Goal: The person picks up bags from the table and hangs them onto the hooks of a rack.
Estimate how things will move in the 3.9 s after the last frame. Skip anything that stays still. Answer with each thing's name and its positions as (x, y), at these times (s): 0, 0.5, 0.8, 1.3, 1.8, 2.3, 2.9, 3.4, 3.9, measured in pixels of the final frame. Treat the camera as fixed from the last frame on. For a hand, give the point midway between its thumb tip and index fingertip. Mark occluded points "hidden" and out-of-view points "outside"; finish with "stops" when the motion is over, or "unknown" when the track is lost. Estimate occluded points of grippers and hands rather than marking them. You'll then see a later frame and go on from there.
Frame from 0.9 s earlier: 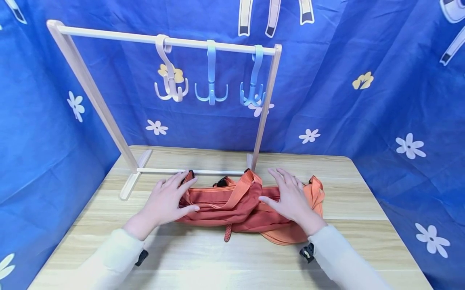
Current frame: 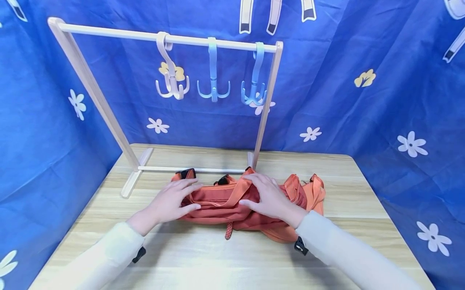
dark red waist bag with orange strap: (218, 204) (218, 204) (218, 204) (213, 206) (212, 206) (212, 207) (211, 207) (210, 206) (206, 209)
left hand: (188, 197) (191, 200) (192, 202) (193, 205) (191, 204) (189, 198) (186, 180) (181, 164) (171, 149)
right hand: (229, 190) (214, 196) (211, 200) (205, 208) (205, 206) (205, 198) (204, 181) (200, 165) (192, 150)

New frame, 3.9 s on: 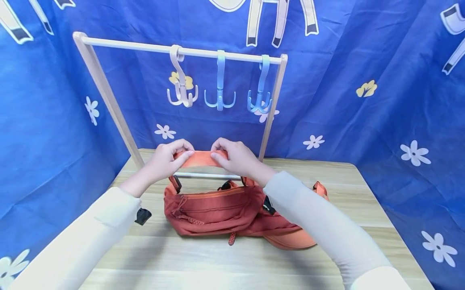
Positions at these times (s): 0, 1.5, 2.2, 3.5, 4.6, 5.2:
dark red waist bag with orange strap: (214, 209) (193, 189) (193, 178) (194, 176) (181, 181) (179, 178)
left hand: (180, 153) (158, 107) (162, 85) (167, 86) (149, 95) (143, 111)
right hand: (200, 154) (179, 112) (185, 91) (186, 95) (170, 107) (183, 118)

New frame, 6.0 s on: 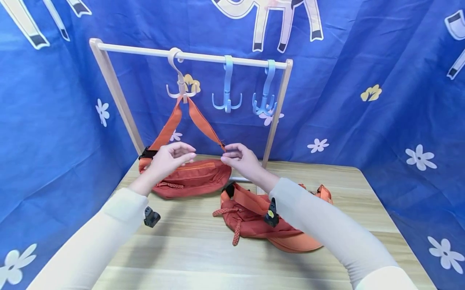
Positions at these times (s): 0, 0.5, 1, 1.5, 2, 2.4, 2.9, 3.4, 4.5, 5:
dark red waist bag with orange strap: (262, 217) (262, 217) (262, 217) (262, 217) (262, 217) (275, 214) (273, 214) (275, 215) (284, 219) (282, 229)
left hand: (181, 153) (210, 175) (231, 187) (245, 195) (247, 200) (246, 202) (244, 206) (244, 206) (242, 196) (233, 178)
right hand: (211, 153) (230, 175) (252, 184) (262, 195) (264, 204) (267, 210) (267, 211) (270, 211) (271, 195) (262, 180)

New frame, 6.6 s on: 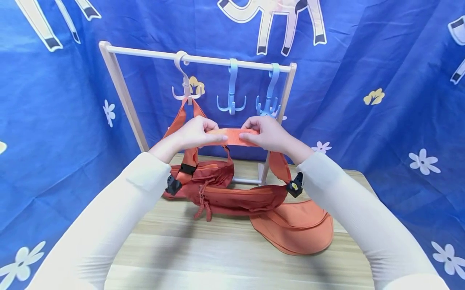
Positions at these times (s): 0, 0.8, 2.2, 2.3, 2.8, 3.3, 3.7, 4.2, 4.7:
dark red waist bag with orange strap: (236, 199) (230, 178) (229, 177) (228, 178) (220, 183) (218, 186) (222, 184) stops
left hand: (204, 138) (203, 106) (207, 102) (206, 102) (198, 104) (194, 110) (187, 114) (190, 132) (207, 155)
right hand: (228, 136) (225, 103) (226, 100) (225, 101) (217, 106) (218, 111) (220, 115) (230, 127) (242, 151)

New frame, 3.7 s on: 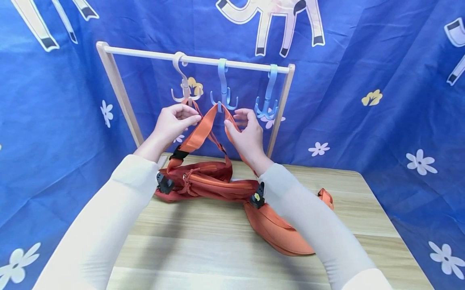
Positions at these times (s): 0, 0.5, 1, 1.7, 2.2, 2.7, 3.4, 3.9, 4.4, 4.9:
orange crescent shoulder bag: (286, 230) (286, 230) (286, 230) (286, 230) (286, 230) (286, 230) (286, 230) (304, 219) stops
left hand: (186, 115) (189, 133) (206, 156) (238, 194) (257, 212) (271, 217) (278, 217) (274, 221) stops
right hand: (219, 116) (228, 128) (240, 151) (264, 180) (278, 202) (290, 214) (297, 221) (296, 224) (296, 222) (300, 221)

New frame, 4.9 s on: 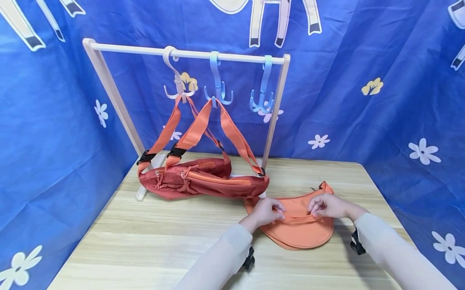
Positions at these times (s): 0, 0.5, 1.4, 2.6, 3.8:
orange crescent shoulder bag: (296, 221) (298, 225) (308, 237) (311, 250) (270, 192)
left hand: (273, 216) (278, 219) (297, 218) (287, 182) (253, 124)
right hand: (300, 216) (306, 215) (321, 213) (315, 178) (279, 120)

